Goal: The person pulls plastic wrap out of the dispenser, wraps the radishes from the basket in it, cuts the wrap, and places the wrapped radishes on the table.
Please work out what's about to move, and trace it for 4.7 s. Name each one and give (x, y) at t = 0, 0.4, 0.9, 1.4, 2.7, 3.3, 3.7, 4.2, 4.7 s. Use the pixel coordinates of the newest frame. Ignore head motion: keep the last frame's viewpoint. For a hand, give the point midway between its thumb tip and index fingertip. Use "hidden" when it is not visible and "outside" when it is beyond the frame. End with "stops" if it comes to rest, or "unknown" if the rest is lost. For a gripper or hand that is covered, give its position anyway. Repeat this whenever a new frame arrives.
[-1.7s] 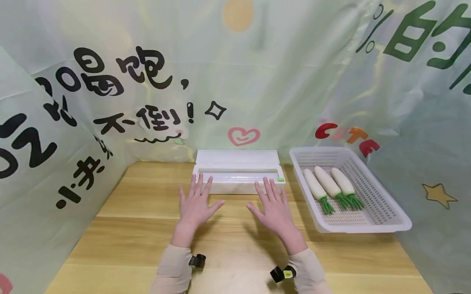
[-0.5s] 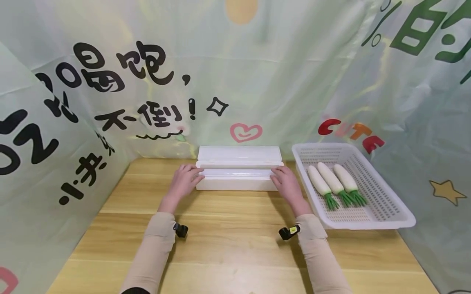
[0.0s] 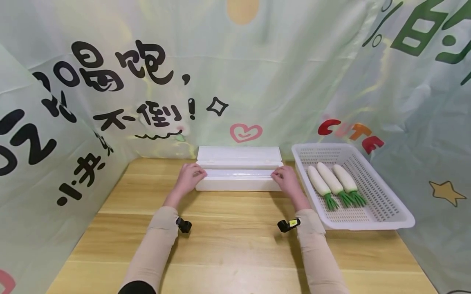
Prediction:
sheet of clear plastic wrap: (239, 174) (238, 172) (237, 167) (237, 160) (237, 145) (238, 141) (239, 141) (236, 159) (224, 192)
left hand: (209, 175) (206, 169) (203, 158) (201, 146) (195, 115) (193, 102) (190, 102) (178, 127) (168, 162)
right hand: (276, 175) (276, 170) (278, 160) (279, 149) (287, 118) (292, 107) (296, 110) (286, 161) (253, 236)

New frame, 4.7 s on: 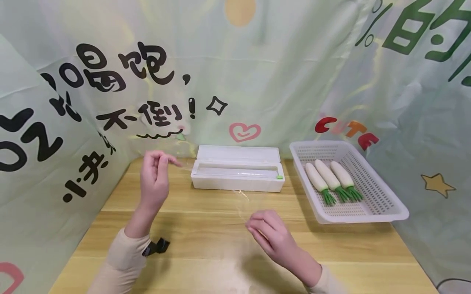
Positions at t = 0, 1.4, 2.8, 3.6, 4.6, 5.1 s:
sheet of clear plastic wrap: (224, 186) (237, 222) stops
left hand: (170, 158) (202, 255) (206, 260) stops
right hand: (252, 227) (284, 272) (306, 240) (325, 167) (321, 157) (316, 170)

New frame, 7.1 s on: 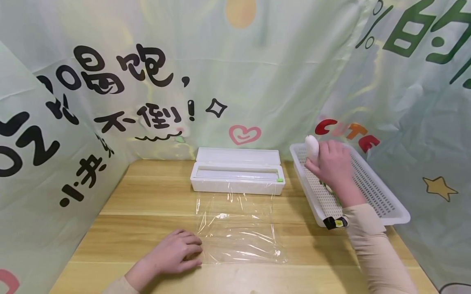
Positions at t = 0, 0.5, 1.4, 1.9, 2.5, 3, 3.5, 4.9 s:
white radish with green leaves: (316, 158) (294, 171) (237, 221) (231, 231) stops
left hand: (205, 258) (206, 253) (205, 253) (205, 253) (205, 252) (205, 252) (205, 253) (205, 232)
right hand: (321, 154) (292, 168) (233, 221) (226, 234) (228, 234) (247, 227) (276, 254) (280, 229)

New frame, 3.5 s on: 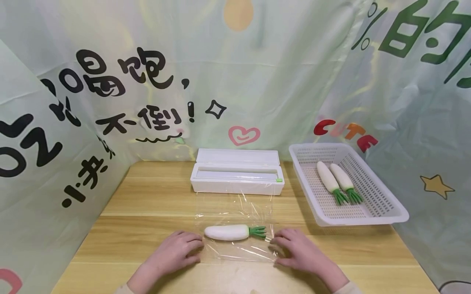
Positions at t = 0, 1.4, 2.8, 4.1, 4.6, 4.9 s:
sheet of clear plastic wrap: (236, 226) (236, 218) stops
left hand: (205, 253) (205, 232) (205, 228) (211, 226) stops
right hand: (276, 254) (280, 229) (278, 222) (270, 223) stops

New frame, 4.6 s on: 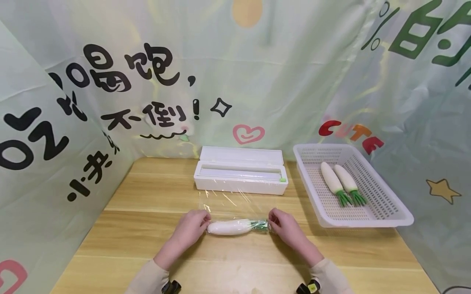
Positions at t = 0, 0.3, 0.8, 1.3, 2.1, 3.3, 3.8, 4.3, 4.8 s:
white radish with green leaves: (235, 227) (235, 229) (236, 230) (235, 224) (234, 215) (233, 198) (234, 195) stops
sheet of clear plastic wrap: (238, 213) (239, 215) (238, 215) (238, 211) (237, 207) (235, 196) stops
left hand: (213, 223) (213, 226) (226, 239) (227, 231) (231, 224) (233, 206) (234, 200) (232, 201) (239, 194)
right hand: (273, 223) (274, 225) (276, 225) (261, 225) (248, 220) (244, 204) (261, 193) (284, 177) (281, 178)

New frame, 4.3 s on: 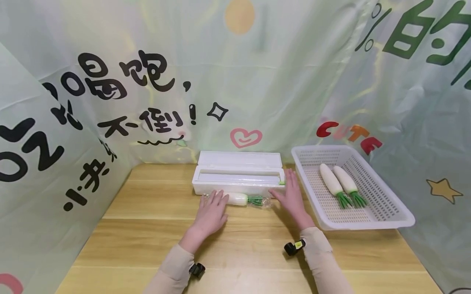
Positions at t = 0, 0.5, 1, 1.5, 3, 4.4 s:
green sliding cutter of the wrap dispenser: (281, 183) (281, 183) (281, 183) (277, 181) (254, 182) (205, 181)
left hand: (231, 205) (237, 198) (278, 185) (285, 183) (262, 182) (212, 180)

